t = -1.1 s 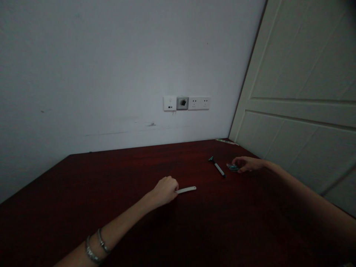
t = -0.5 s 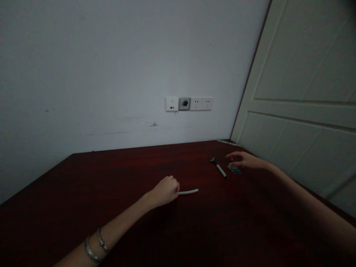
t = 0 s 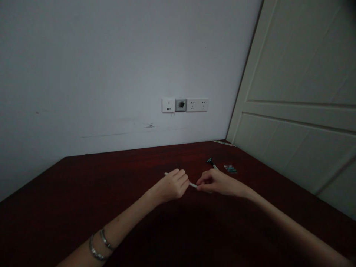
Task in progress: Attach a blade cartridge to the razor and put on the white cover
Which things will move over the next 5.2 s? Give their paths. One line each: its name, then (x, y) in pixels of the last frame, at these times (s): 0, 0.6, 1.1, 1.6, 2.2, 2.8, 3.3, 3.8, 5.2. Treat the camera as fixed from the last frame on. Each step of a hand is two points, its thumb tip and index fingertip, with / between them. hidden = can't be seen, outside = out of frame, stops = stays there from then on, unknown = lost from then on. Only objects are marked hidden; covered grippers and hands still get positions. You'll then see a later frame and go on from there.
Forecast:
white long-handled brush: (189, 184) (210, 169) (228, 171) (226, 167) (211, 174) (228, 170) (226, 173) stops
left hand: (187, 184)/(186, 184) (192, 181)/(191, 176) (189, 179)/(188, 176) (192, 172)/(193, 174) (208, 166)/(208, 170) (202, 163)/(205, 169) (190, 162)/(192, 168) (175, 159)/(177, 163) (147, 164)/(148, 167)
right hand: (198, 189)/(198, 190) (216, 178)/(216, 182) (230, 176)/(232, 180) (228, 171)/(225, 175) (214, 179)/(212, 184) (229, 174)/(229, 177) (228, 175)/(230, 179) (228, 167)/(230, 171) unknown

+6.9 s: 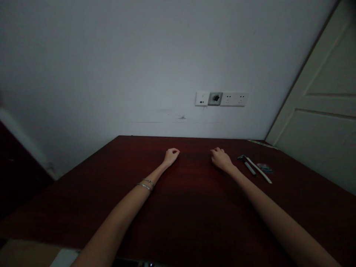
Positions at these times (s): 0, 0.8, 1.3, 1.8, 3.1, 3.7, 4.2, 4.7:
gray and black razor handle: (249, 167) (249, 167) (249, 167) (249, 167) (244, 159) (207, 147) (200, 151) (179, 166)
green and black blade cartridge: (241, 156) (241, 156) (241, 156) (241, 156) (237, 151) (201, 135) (194, 137) (180, 154)
left hand: (177, 152)/(180, 153) (180, 156)/(180, 153) (180, 157)/(180, 153) (179, 156)/(180, 153) (179, 156)/(180, 153) (205, 145)/(206, 149) (201, 146)/(200, 149) (180, 162)/(179, 165)
right hand: (214, 156)/(211, 151) (210, 160)/(209, 156) (210, 160)/(209, 157) (213, 158)/(211, 153) (243, 161)/(245, 161) (208, 150)/(205, 147) (201, 154)/(198, 150) (231, 161)/(230, 160)

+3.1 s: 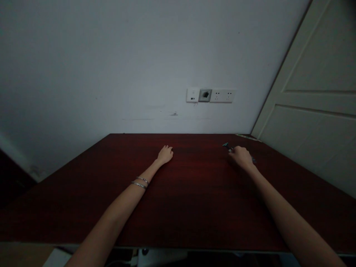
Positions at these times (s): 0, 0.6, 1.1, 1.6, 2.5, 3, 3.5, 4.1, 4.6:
white long-handled brush: (243, 159) (243, 159) (243, 159) hidden hidden (242, 159) (213, 152) (191, 153) (186, 159)
gray and black razor handle: (231, 151) (196, 140) (190, 143) (170, 160) (174, 163) stops
green and black blade cartridge: (225, 145) (191, 129) (185, 131) (172, 148) (176, 153) hidden hidden hidden (176, 152)
left hand: (172, 151)/(172, 148) (194, 138)/(195, 142) (191, 140)/(190, 143) (172, 156)/(170, 159) (175, 159)/(171, 162) (179, 151)/(177, 156) (195, 149)/(193, 155) (190, 146)/(190, 152) (181, 143)/(179, 150)
right hand: (230, 153)/(232, 153) (197, 142)/(194, 140) (191, 147)/(188, 143) (219, 152)/(218, 152) unknown

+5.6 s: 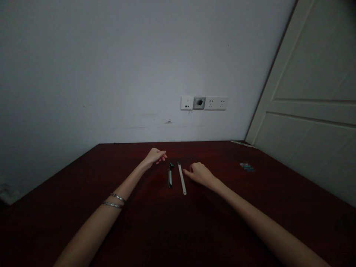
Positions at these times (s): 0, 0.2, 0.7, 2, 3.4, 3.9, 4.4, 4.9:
clear blade cartridge case: (247, 167) (247, 167) (246, 166) (200, 168) (190, 170) stops
left hand: (166, 152)/(167, 158) (167, 152)/(167, 157) (168, 150)/(168, 155) (168, 152)/(169, 156) (157, 158)/(156, 158) (158, 160)/(158, 158) (164, 160)/(161, 163) (173, 173)/(167, 176)
right hand: (184, 170)/(191, 175) (208, 158)/(210, 158) (246, 169)/(245, 157) (200, 174)/(198, 160) (200, 163)/(198, 159) stops

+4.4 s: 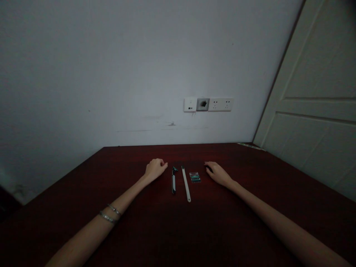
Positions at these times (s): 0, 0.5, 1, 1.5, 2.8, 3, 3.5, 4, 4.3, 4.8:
gray and black razor handle: (174, 182) (174, 181) (175, 173) (183, 171) (190, 180) (190, 182) stops
green and black blade cartridge: (175, 169) (176, 169) (179, 159) (186, 153) (184, 163) (184, 165) (184, 166) (181, 168) (180, 169) (168, 168)
left hand: (167, 164)/(164, 168) (177, 178)/(171, 181) (178, 169)/(174, 175) (185, 166)/(185, 172) (178, 152)/(186, 155) (179, 154)/(189, 156) (180, 155)/(191, 157) (181, 155)/(193, 158) (179, 155)/(189, 157) (168, 155)/(176, 160)
right hand: (207, 168)/(203, 165) (207, 168)/(204, 165) (206, 161)/(202, 160) (189, 163)/(185, 163) (187, 171)/(188, 177) (188, 171)/(187, 180) (187, 172)/(189, 182) (187, 173)/(190, 183) (188, 171)/(190, 182) (188, 170)/(190, 181)

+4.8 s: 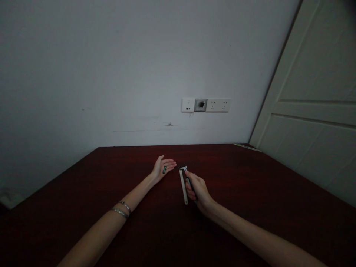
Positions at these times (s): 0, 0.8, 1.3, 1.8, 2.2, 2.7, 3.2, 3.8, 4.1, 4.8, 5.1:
white long-handled brush: (183, 185) (183, 185) (183, 185) (183, 185) (183, 185) (183, 185) (183, 185) (191, 173) (198, 157) (200, 158) (197, 162)
gray and black razor handle: (190, 184) (189, 185) (190, 175) (185, 170) (187, 166) (178, 156) (174, 153) (173, 153) (172, 161) (175, 167) (176, 169)
green and black blade cartridge: (165, 170) (171, 174) (171, 174) (171, 174) (171, 174) (171, 174) (171, 174) (171, 174) hidden hidden hidden
left hand: (166, 156)/(173, 161) (168, 156)/(173, 164) (166, 153)/(170, 157) (170, 160)/(172, 160) (189, 179)/(193, 173) (182, 159)/(182, 161) (178, 155)/(179, 158) (178, 155)/(178, 156) (175, 162)/(176, 160) (176, 168)/(178, 168) (177, 169)/(179, 169)
right hand: (186, 172)/(188, 183) (185, 172)/(187, 183) (189, 167)/(184, 171) (185, 167)/(184, 167) (187, 167)/(188, 165) (191, 164)/(189, 162) (181, 188)/(180, 178) (190, 176)/(186, 163) (200, 161)/(196, 151) (212, 164)/(199, 157) (209, 167)/(196, 161)

